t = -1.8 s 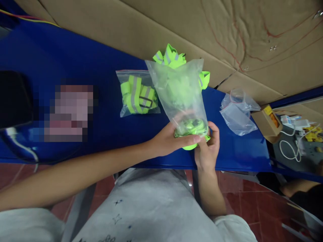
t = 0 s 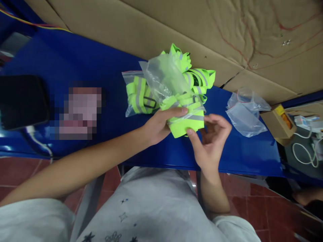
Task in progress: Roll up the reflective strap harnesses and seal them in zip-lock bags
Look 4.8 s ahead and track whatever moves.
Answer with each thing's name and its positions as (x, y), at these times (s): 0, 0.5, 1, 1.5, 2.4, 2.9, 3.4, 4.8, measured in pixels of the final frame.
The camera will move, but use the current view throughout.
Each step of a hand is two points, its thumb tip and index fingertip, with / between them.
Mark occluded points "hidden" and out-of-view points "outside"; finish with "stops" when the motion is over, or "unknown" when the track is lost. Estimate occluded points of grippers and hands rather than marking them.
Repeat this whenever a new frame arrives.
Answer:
folded neon reflective harness: (185, 116) (178, 109) (180, 111) (177, 103) (175, 107) (184, 127) (172, 140) (168, 172)
clear zip-lock bag: (172, 86) (161, 91) (168, 89) (172, 97) (176, 108) (186, 127) (174, 138) (169, 168)
left hand: (190, 110)/(193, 111) (190, 113)/(192, 106) (192, 114)/(193, 108) (191, 113)/(195, 113) (203, 133)/(199, 134) (197, 132)/(200, 103) (193, 116)/(183, 116) (166, 147)/(158, 143)
right hand: (188, 131)/(207, 117) (180, 118)/(189, 111) (187, 124)/(192, 107) (187, 123)/(194, 109) (179, 121)/(187, 111) (195, 129)/(195, 121) (191, 117)/(187, 114) (186, 149)/(194, 147)

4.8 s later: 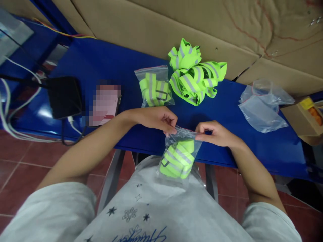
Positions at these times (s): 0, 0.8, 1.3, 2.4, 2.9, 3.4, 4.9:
folded neon reflective harness: (178, 159) (180, 156) (179, 154) (180, 156) (180, 157) (180, 156) (188, 121)
clear zip-lock bag: (178, 155) (181, 152) (179, 151) (180, 152) (181, 153) (182, 152) (189, 119)
left hand: (176, 136)/(168, 133) (177, 127)/(182, 124) (183, 130)/(180, 131) (182, 131)/(177, 132) (182, 130)/(175, 132) (187, 130)/(182, 131) (194, 90)/(187, 95)
right hand: (195, 139)/(203, 139) (200, 135)/(197, 124) (197, 132)/(202, 135) (196, 136)/(199, 136) (196, 135)/(199, 136) (194, 135)/(195, 135) (203, 93)/(198, 95)

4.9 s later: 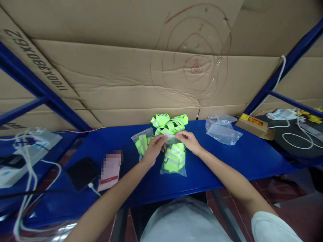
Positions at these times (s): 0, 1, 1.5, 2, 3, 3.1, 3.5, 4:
folded neon reflective harness: (174, 157) (168, 163) (169, 164) (169, 167) (168, 168) (167, 168) (169, 168) (167, 163)
clear zip-lock bag: (174, 155) (168, 161) (168, 163) (168, 165) (167, 166) (167, 166) (168, 168) (166, 161)
left hand: (169, 136)/(168, 140) (167, 140)/(166, 146) (127, 155)/(116, 145) (115, 163)/(107, 155) (170, 147)/(170, 150) (170, 147)/(170, 150) (171, 148)/(173, 149) (163, 140)/(165, 145)
right hand: (175, 136)/(175, 137) (176, 142)/(178, 145) (176, 144)/(178, 146) (175, 145)/(176, 148) (175, 149)/(176, 150) (175, 150)/(178, 151) (173, 149)/(174, 150) (177, 143)/(177, 144)

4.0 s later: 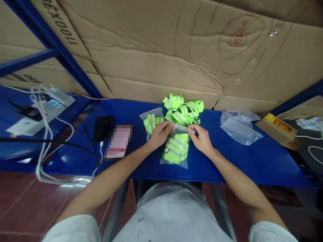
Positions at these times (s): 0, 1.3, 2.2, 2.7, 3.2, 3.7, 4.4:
folded neon reflective harness: (176, 149) (147, 113) (141, 106) stops
clear zip-lock bag: (176, 146) (145, 113) (141, 105) stops
clear zip-lock bag: (241, 131) (240, 129) (238, 130) (195, 131) (185, 133) (224, 123) (223, 122)
zip-lock bag packed with a neon harness: (153, 122) (153, 122) (156, 116) stops
left hand: (174, 123)/(174, 129) (147, 105)/(129, 95) (158, 124)/(156, 111) (186, 132)/(188, 127) (177, 123)/(174, 127) (182, 124)/(186, 108) (182, 129)/(185, 117)
right hand: (188, 129)/(187, 130) (225, 123)/(232, 117) (220, 130)/(226, 125) (202, 121)/(198, 125) (195, 134)/(193, 132) (220, 116)/(226, 107) (185, 115)/(185, 105)

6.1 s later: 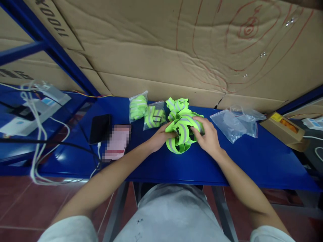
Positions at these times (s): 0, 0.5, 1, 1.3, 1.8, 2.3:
neon reflective harness with black buckle: (183, 132) (183, 133) (184, 136) (183, 136) (183, 137) (189, 136)
left hand: (179, 136)/(180, 124) (173, 130)/(175, 122) (176, 137)/(178, 124) (174, 131)/(174, 122) (179, 134)/(181, 127) (180, 142)/(188, 131)
right hand: (192, 129)/(192, 119) (198, 130)/(194, 117) (196, 140)/(194, 130) (202, 143)/(203, 134) (187, 140)/(189, 130) (190, 134)/(192, 136)

